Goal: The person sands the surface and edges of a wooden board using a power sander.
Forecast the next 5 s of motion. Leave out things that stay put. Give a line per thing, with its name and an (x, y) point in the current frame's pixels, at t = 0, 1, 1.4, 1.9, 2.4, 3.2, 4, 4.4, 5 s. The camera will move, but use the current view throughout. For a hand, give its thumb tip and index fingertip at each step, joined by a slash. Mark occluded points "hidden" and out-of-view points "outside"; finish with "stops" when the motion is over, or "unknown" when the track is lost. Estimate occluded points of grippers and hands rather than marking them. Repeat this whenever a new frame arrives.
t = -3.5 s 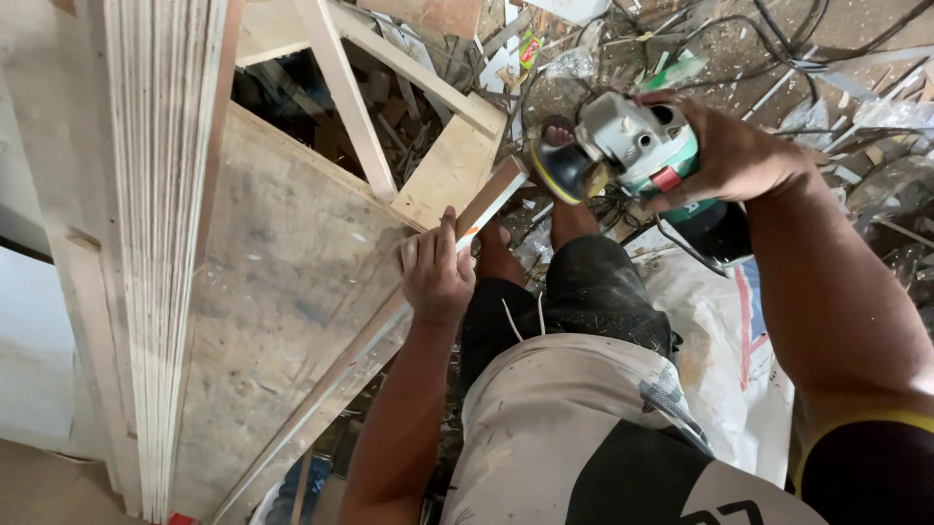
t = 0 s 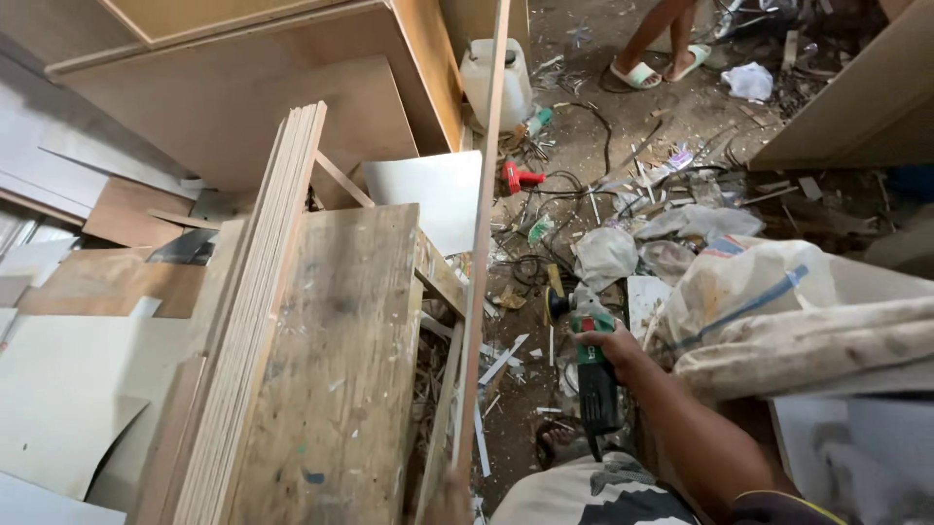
green and silver power sander: (593, 354) (598, 394) (579, 370) (587, 376) (589, 379) (601, 390) (574, 360) (543, 406) outside
long thin wooden strip: (485, 241) (362, 265) (35, 344) (105, 420) (134, 451) (344, 348) (344, 358) (359, 384) (332, 472)
left hand: (457, 441)/(481, 488) (393, 456)/(401, 443) (147, 450)/(164, 460) unknown
right hand: (573, 338)/(592, 325) (577, 378)/(586, 366) (560, 363)/(577, 348) (564, 364)/(582, 347) (568, 365)/(586, 351) (581, 376)/(599, 362) (555, 352)/(567, 339) (525, 398)/(543, 376) outside/(526, 518)

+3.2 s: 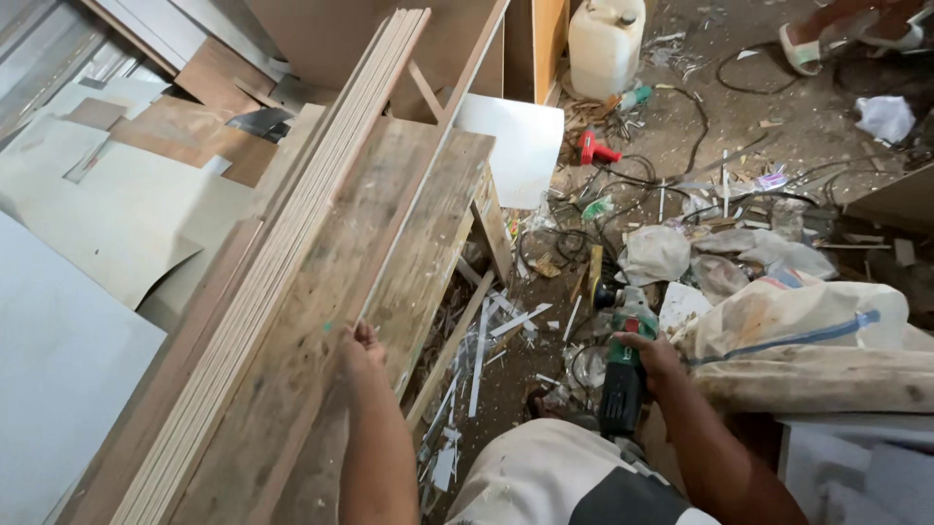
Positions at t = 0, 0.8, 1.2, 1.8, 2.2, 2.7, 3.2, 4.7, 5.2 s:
green and silver power sander: (626, 354) (610, 317) (567, 349) (502, 465) outside outside outside outside outside
long thin wooden strip: (394, 241) (392, 248) (397, 279) (356, 342) (298, 464) outside outside outside outside
left hand: (345, 325)/(351, 326) (359, 338)/(333, 343) (338, 423)/(336, 427) (332, 435)/(319, 417) outside outside outside outside outside
right hand: (612, 334)/(633, 330) (594, 303)/(610, 297) (552, 335)/(575, 323) (478, 458)/(520, 436) outside/(528, 521) outside outside outside outside

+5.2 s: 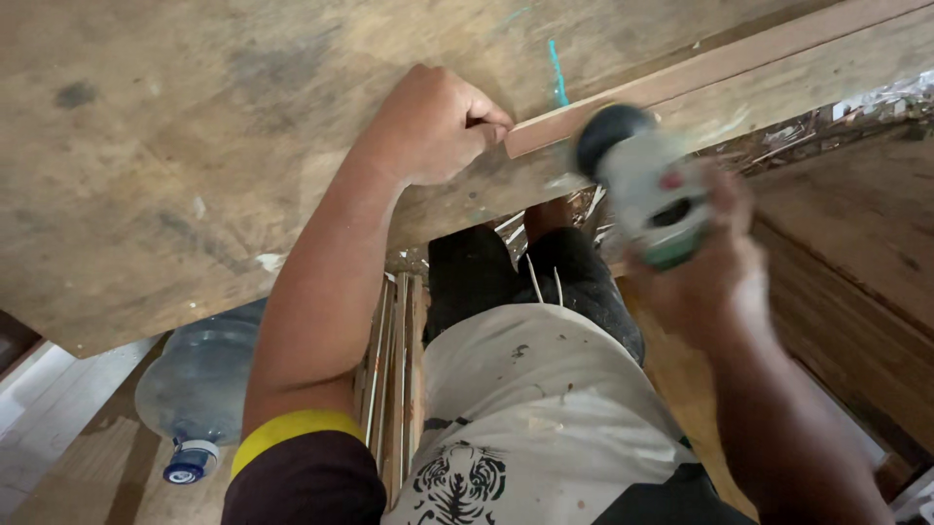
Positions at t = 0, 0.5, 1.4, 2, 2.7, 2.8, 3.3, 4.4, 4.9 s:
green and silver power sander: (657, 197) (577, 232) (676, 191) (561, 232) (635, 205) (577, 223) (580, 216) (800, 145) (841, 125)
long thin wooden strip: (752, 52) (754, 50) (749, 50) (759, 49) (742, 54) (741, 54) (751, 52) (708, 69) (711, 65)
left hand: (496, 127)/(508, 132) (476, 125)/(510, 133) (461, 128)/(507, 133) (463, 127)/(501, 136) (461, 128)/(503, 138) (462, 126)/(502, 138) (461, 128)/(497, 136) (493, 143)/(491, 143) (488, 140)/(486, 141)
right hand: (628, 251)/(705, 169) (586, 280)/(618, 196) (639, 241)/(721, 163) (582, 281)/(605, 195) (621, 259)/(671, 180) (593, 275)/(615, 201) (598, 273)/(620, 188) (752, 189)/(863, 112) (777, 169)/(895, 84)

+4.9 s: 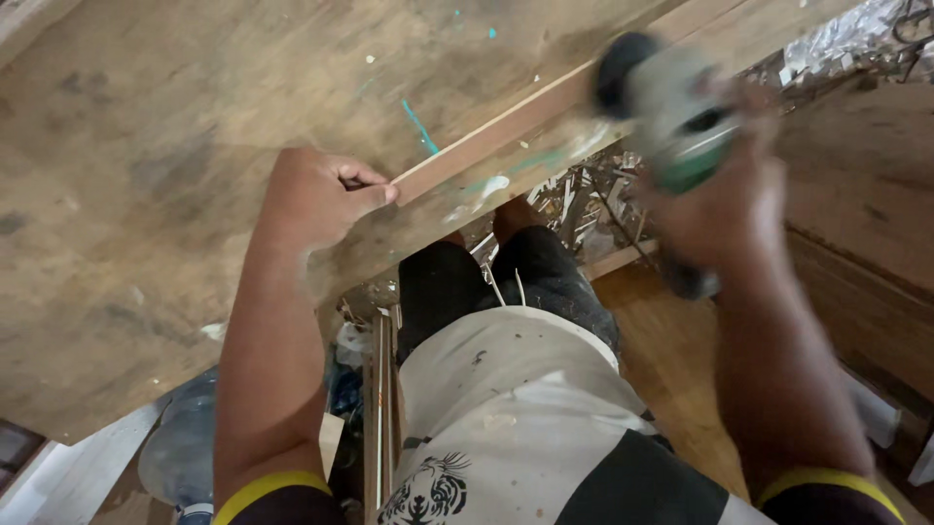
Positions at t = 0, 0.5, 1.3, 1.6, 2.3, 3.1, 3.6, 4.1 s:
green and silver power sander: (683, 128) (513, 214) outside (737, 90) (822, 60) outside outside (718, 95)
long thin wooden strip: (569, 92) (614, 67) outside outside outside outside outside outside
left hand: (389, 192)/(388, 193) (385, 193)/(385, 185) (398, 183)/(387, 188) (399, 182)/(395, 189) (398, 184)/(389, 185) (575, 42)/(501, 16) (582, 28)/(509, 3) (574, 56)/(493, 20)
right hand: (644, 174)/(714, 87) (542, 266)/(546, 175) (893, 55)/outside (726, 152)/(774, 55) (783, 127)/(876, 18) outside outside (774, 147)/(754, 50)

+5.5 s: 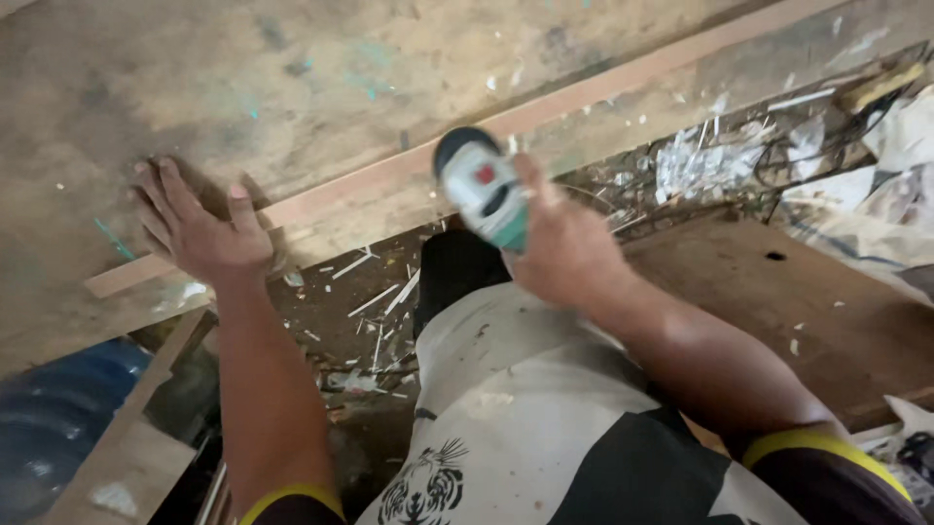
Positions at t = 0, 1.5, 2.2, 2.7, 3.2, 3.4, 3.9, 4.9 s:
green and silver power sander: (487, 193) outside (688, 113) (725, 107) (814, 75) (666, 120) (804, 76) outside
long thin wooden strip: (547, 108) (660, 56) (690, 50) (731, 29) (666, 57) (680, 48) (666, 55) (667, 60)
left hand: (232, 183)/(161, 158) (479, 65)/(388, 37) (461, 81)/(384, 43) (461, 72)/(384, 43) (461, 68)/(380, 39) (444, 62)/(385, 33) (452, 65)/(382, 36) (466, 63)/(378, 43)
right hand: (518, 253)/(523, 150) (895, 94)/outside (691, 172)/(728, 78) (726, 170)/(760, 73) (785, 128)/(851, 42) (684, 180)/(715, 76) (791, 136)/(846, 47) outside

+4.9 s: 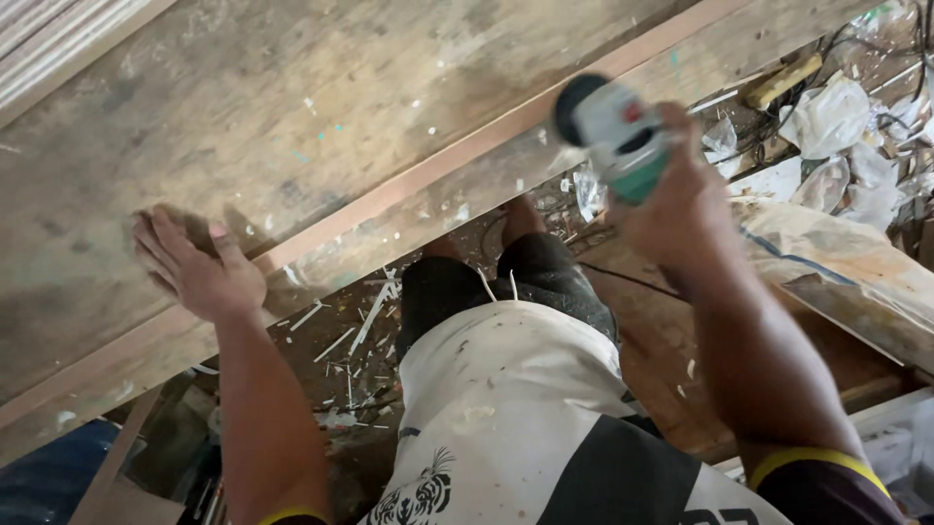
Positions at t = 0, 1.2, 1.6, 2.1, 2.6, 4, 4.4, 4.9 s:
green and silver power sander: (622, 139) (530, 180) (594, 157) (605, 140) (850, 74) (749, 71) (820, 40) (601, 136)
long thin wooden strip: (445, 162) (441, 164) (441, 164) (452, 156) (522, 107) (508, 129) (497, 135) (485, 142)
left hand: (215, 225)/(151, 211) (213, 220)/(149, 211) (213, 220)/(146, 211) (215, 220)/(147, 212) (489, 160)/(457, 117) (371, 137)/(297, 122) (364, 134)/(292, 120) (366, 134)/(286, 120)
right hand: (608, 187)/(660, 109) (549, 237)/(569, 144) (583, 212)/(619, 132) (621, 204)/(637, 110) (804, 123)/(904, 37) (731, 135)/(793, 38) (786, 94)/(866, 3) (651, 184)/(637, 95)

